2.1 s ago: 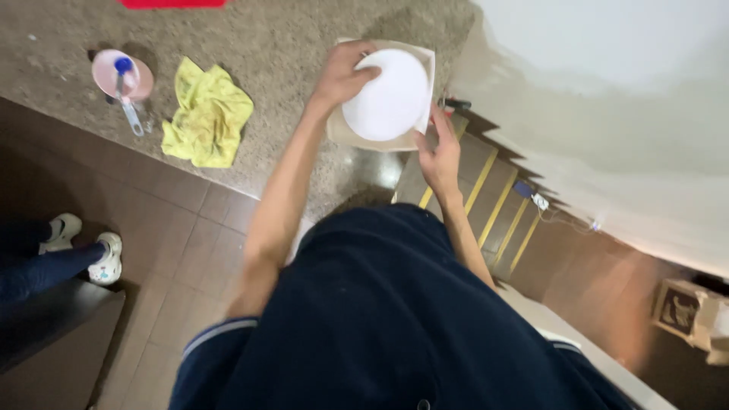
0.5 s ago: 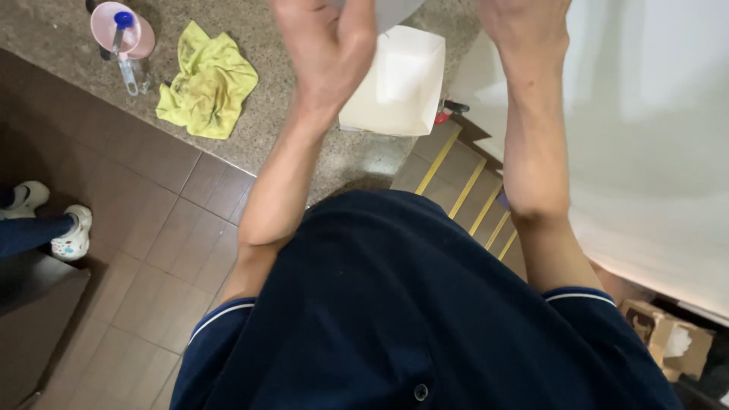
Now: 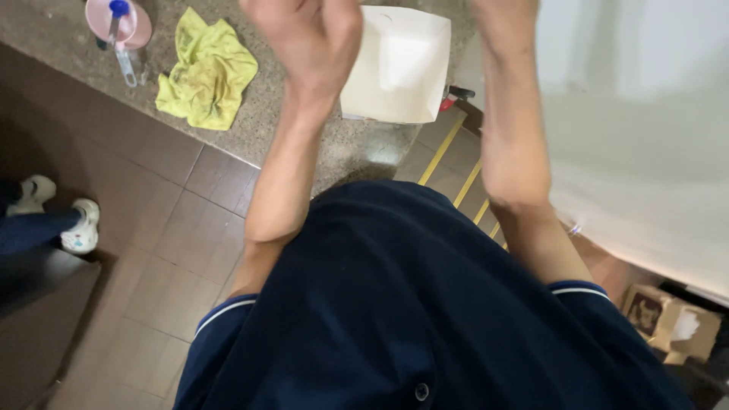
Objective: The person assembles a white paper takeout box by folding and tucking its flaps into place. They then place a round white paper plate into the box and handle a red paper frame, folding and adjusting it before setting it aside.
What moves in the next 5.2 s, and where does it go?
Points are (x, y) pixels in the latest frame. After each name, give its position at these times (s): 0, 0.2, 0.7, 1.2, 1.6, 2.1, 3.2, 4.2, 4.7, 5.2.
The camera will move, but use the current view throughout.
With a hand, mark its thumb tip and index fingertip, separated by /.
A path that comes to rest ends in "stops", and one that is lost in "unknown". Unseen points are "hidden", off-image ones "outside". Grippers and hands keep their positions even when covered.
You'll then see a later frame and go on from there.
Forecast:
round white paper plate: hidden hidden outside (241, 2) outside (190, 29) (201, 7) (303, 60) (398, 67) (389, 63)
clear plastic wrapper: hidden hidden outside (165, 29) (237, 47) (248, 61) (335, 29) (513, 4) (452, 142) (448, 116)

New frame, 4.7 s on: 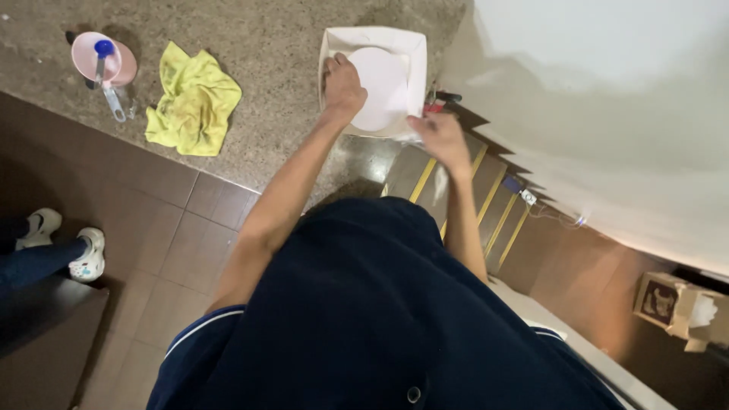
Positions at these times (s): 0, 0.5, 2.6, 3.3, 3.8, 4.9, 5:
round white paper plate: (375, 89) (368, 87) (353, 84) stops
red and white paper frame with window: hidden hidden hidden (380, 76) (365, 77) (332, 173) (333, 180)
clear plastic wrapper: (439, 154) (427, 129) (202, 44) stops
left hand: (356, 89)/(342, 56) (364, 101)/(378, 74) unknown
right hand: (415, 113)/(430, 136) (413, 118)/(407, 122) outside (434, 113)/(432, 108) (452, 109)/(463, 86) (371, 184)/(353, 125) (368, 198)/(356, 137)

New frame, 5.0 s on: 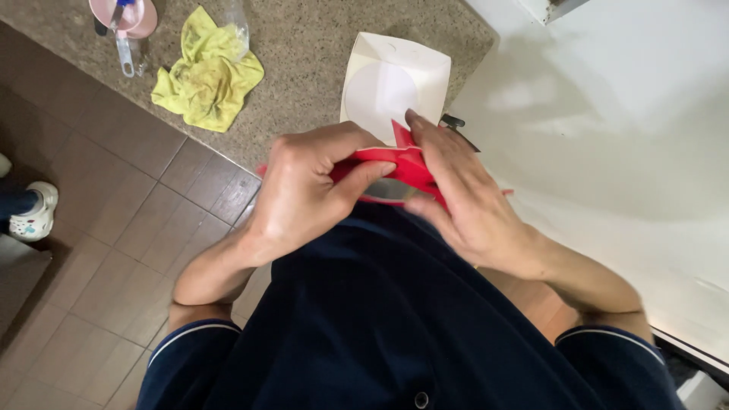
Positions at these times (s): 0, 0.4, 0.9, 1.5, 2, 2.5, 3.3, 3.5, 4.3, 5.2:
red and white paper frame with window: (385, 180) (379, 181) (420, 108) (382, 167) outside outside outside outside outside outside
small printed sticker: hidden hidden hidden hidden (461, 111) (433, 116) hidden hidden (423, 128) hidden
left hand: (394, 164)/(393, 158) (382, 151)/(374, 151) (366, 119)/(357, 130) (355, 143)/(362, 130) (391, 180)/(423, 138) (428, 116)/(426, 116) (429, 121)/(424, 110) (421, 123)/(419, 107) (429, 144)/(414, 124) (417, 143)/(434, 127)
right hand: (415, 202)/(416, 142) (421, 179)/(418, 165) (461, 150)/(541, 64) (430, 139)/(444, 118) (477, 111)/(472, 92) (457, 123)/(446, 125) (446, 136)/(434, 148) (446, 137)/(449, 174) (463, 152)/(456, 146) (460, 138)/(458, 142)

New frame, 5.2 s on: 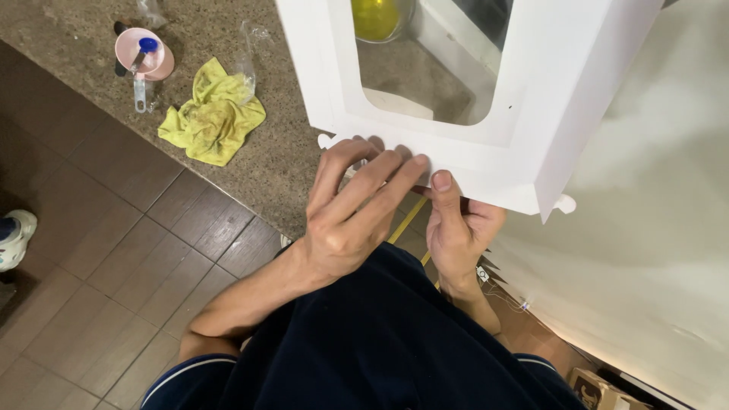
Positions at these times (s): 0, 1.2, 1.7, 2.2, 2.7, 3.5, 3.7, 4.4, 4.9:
red and white paper frame with window: (431, 51) (382, 34) (333, 46) (348, 36) (327, 44) (348, 45) (357, 43) (347, 44) (345, 52)
left hand: (404, 176)/(418, 164) (393, 167)/(396, 158) (389, 168)/(388, 160) (387, 171)/(386, 156) (380, 158)/(378, 154) (395, 182)/(406, 180) (390, 188)/(406, 181) (394, 194)/(404, 188) (385, 195)/(397, 194)
right hand: (440, 176)/(439, 180) (424, 167)/(425, 161) (414, 172)/(423, 157) (418, 165)/(433, 191) (406, 167)/(427, 183) (433, 168)/(431, 161) (436, 169)/(434, 165) (435, 172)/(431, 169) (427, 181)/(434, 166)

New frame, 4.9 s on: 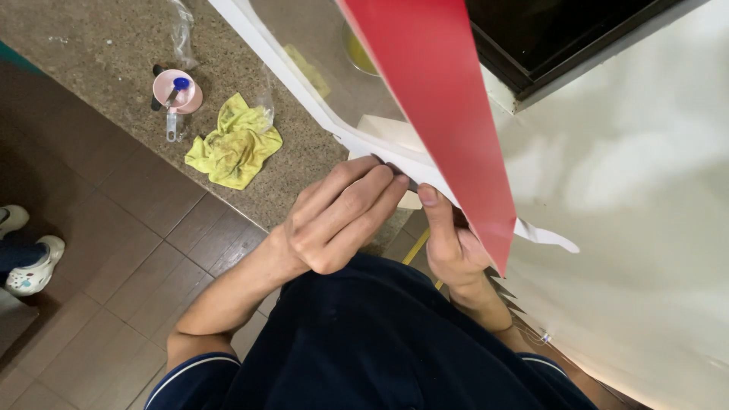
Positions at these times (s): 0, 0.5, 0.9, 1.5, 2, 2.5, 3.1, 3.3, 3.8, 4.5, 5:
red and white paper frame with window: (359, 74) (346, 59) (372, 54) (339, 62) (345, 45) (333, 53) (343, 45) (345, 39) (313, 35) (405, 18) (437, 22)
small printed sticker: hidden hidden (408, 178) hidden hidden hidden hidden (408, 148) (412, 132) (400, 130) hidden
left hand: (394, 188)/(405, 191) (394, 178)/(399, 172) (392, 179)/(401, 179) (390, 178)/(403, 166) (390, 178)/(395, 175) (388, 167)/(393, 166) (389, 165)/(390, 160) (337, 146)/(330, 139) (326, 160)/(310, 121) (376, 153)/(370, 127) (373, 144)/(365, 125)
right hand: (433, 187)/(438, 173) (440, 188)/(443, 177) (432, 183)/(435, 174) (433, 179)/(438, 165) (437, 176)/(443, 164) (427, 172)/(432, 167) (426, 163)/(425, 159) (446, 151)/(445, 149) (439, 121)/(490, 88) (393, 139)/(408, 129) (391, 129)/(408, 121)

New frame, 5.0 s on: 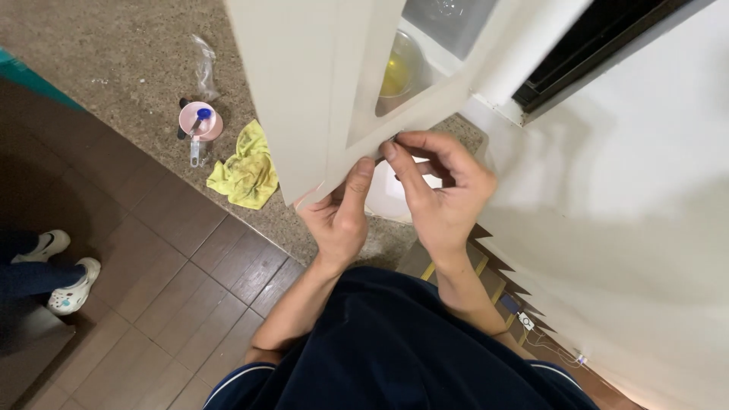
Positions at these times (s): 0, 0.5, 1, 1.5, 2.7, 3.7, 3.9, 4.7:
red and white paper frame with window: (424, 46) (428, 68) (419, 82) (450, 77) (402, 43) (312, 28) (328, 29) (386, 39)
small printed sticker: hidden hidden hidden hidden (380, 139) (346, 178) (336, 166) hidden
left hand: (372, 160)/(363, 142) (367, 160)/(362, 146) (364, 163)/(358, 149) (370, 167)/(380, 149) (347, 145)/(349, 136) (310, 113)/(304, 100) (319, 125)/(319, 112) (350, 148)/(347, 142)
right hand: (387, 145)/(402, 137) (387, 147)/(396, 141) (381, 146)/(391, 138) (386, 146)/(387, 137) (378, 141)/(383, 144) (352, 184)/(356, 179) (344, 174)/(339, 169) (365, 133)/(368, 131)

